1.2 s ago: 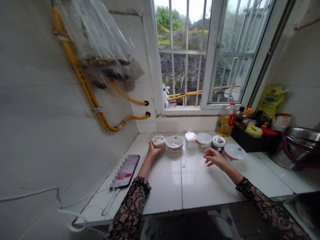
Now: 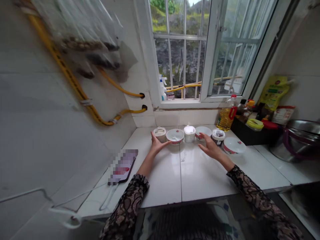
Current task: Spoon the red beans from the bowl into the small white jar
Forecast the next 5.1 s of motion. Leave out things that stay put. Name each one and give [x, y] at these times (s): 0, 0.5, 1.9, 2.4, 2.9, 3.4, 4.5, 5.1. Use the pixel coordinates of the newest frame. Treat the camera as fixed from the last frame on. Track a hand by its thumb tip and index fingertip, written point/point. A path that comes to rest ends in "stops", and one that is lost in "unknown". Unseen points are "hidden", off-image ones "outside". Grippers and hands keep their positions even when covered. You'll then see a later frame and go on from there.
white bowl with red pattern: [234, 145] [234, 145] [234, 145] [233, 151] [197, 162] [195, 163] stops
small white-rimmed flip-lid bean jar: [218, 137] [218, 137] [218, 137] [218, 137] [218, 137] [218, 137] [213, 129] [172, 153]
small white plastic spoon: hidden [235, 148] hidden hidden [197, 164] stops
left hand: [169, 142]/[151, 131] [172, 141]/[149, 132] [157, 142]/[159, 138] [157, 143]/[160, 138] [156, 143]/[159, 137] [157, 143]/[160, 137] [164, 140]/[162, 132] [166, 162]/[155, 131]
right hand: [198, 144]/[197, 133] [204, 149]/[198, 140] [249, 146]/[250, 144] [239, 152]/[235, 148] [206, 161]/[199, 154] [203, 156]/[202, 153] [209, 129]/[217, 117] [166, 154]/[171, 134]

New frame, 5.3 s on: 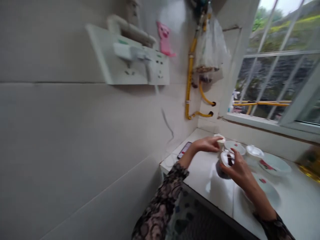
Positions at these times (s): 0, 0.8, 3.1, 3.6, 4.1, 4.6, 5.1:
small white-rimmed flip-lid bean jar: [226, 164] [224, 171] [228, 175] [229, 174] [229, 170] [243, 169] [248, 167]
small white plastic spoon: [257, 197] [257, 197] [257, 197] [246, 188] [258, 168] [291, 186] [284, 189]
left hand: [221, 152]/[229, 139] [243, 142]/[247, 138] [233, 187]/[226, 156] [231, 186]/[223, 154] [231, 180]/[225, 150] [233, 173]/[250, 154] [238, 171]/[268, 177]
right hand: [223, 162]/[229, 148] [219, 167]/[225, 155] unknown

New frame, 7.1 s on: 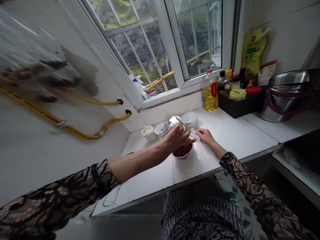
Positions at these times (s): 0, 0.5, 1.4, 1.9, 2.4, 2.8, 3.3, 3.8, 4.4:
small white-rimmed flip-lid bean jar: [174, 130] [170, 131] [168, 137] [172, 130] [176, 128] [171, 130] [150, 144] [158, 145] [157, 144]
small white plastic spoon: [194, 131] [194, 131] [196, 130] [198, 124] [194, 119] [190, 115] [190, 124] [188, 126] [188, 127]
left hand: [177, 143]/[197, 142] [162, 139]/[186, 129] [169, 145]/[179, 138] [170, 142]/[191, 144] [178, 143]/[194, 145] [169, 142]/[189, 140] [157, 149]/[136, 131] [161, 152]/[149, 131] [160, 152]/[150, 133]
right hand: [196, 133]/[197, 136] [196, 133]/[197, 136] [196, 130]/[199, 133] [197, 119]/[199, 124] [181, 121]/[184, 124] [188, 118]/[192, 121] [190, 126]/[193, 128] [188, 129]/[192, 130] [187, 129]/[194, 134]

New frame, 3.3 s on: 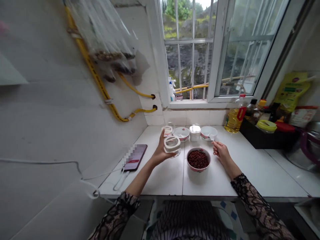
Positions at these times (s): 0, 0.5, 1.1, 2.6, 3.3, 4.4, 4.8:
small white plastic spoon: [213, 139] [210, 140] [208, 141] [205, 143] [204, 142] [202, 144] [196, 147]
left hand: [177, 153]/[163, 128] [176, 156]/[171, 132] [175, 155]/[171, 134] [168, 146]/[169, 142] [165, 145]/[169, 142] [184, 168]/[181, 163] [185, 169]/[181, 164]
right hand: [212, 141]/[213, 143] [209, 143]/[211, 145] [208, 143]/[212, 150] [206, 143]/[207, 151] [206, 143]/[208, 147] [210, 141]/[209, 144] [197, 142]/[198, 147]

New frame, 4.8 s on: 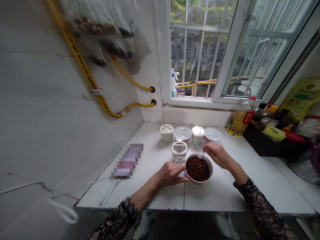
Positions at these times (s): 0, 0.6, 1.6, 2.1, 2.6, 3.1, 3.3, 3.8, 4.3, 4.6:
left hand: [189, 180]/[183, 173] [190, 179]/[187, 172] [187, 173]/[183, 173] [173, 157]/[172, 155] [179, 158]/[173, 141] [179, 156]/[173, 145] [189, 178]/[183, 168] [191, 174]/[186, 169] stops
right hand: [205, 149]/[204, 154] [205, 154]/[205, 159] [207, 149]/[207, 152] [204, 150]/[204, 150] [202, 149]/[201, 154] [200, 153]/[202, 162] [200, 152]/[203, 162] [200, 148]/[201, 155] [207, 144]/[207, 147] [204, 147]/[204, 149]

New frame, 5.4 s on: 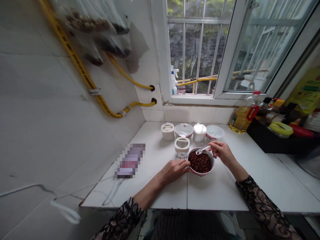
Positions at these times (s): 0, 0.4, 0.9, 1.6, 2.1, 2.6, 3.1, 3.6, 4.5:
small white plastic spoon: [202, 150] [198, 142] [187, 142] [198, 150] [200, 149] [201, 148] [197, 142] [190, 141] [201, 150]
right hand: [210, 143]/[209, 145] [206, 138]/[206, 140] [194, 143]/[190, 144] [205, 145]/[203, 147] [208, 143]/[206, 145] [208, 143]/[206, 145] [207, 139]/[205, 140] [201, 141]/[198, 142] [209, 142]/[207, 144]

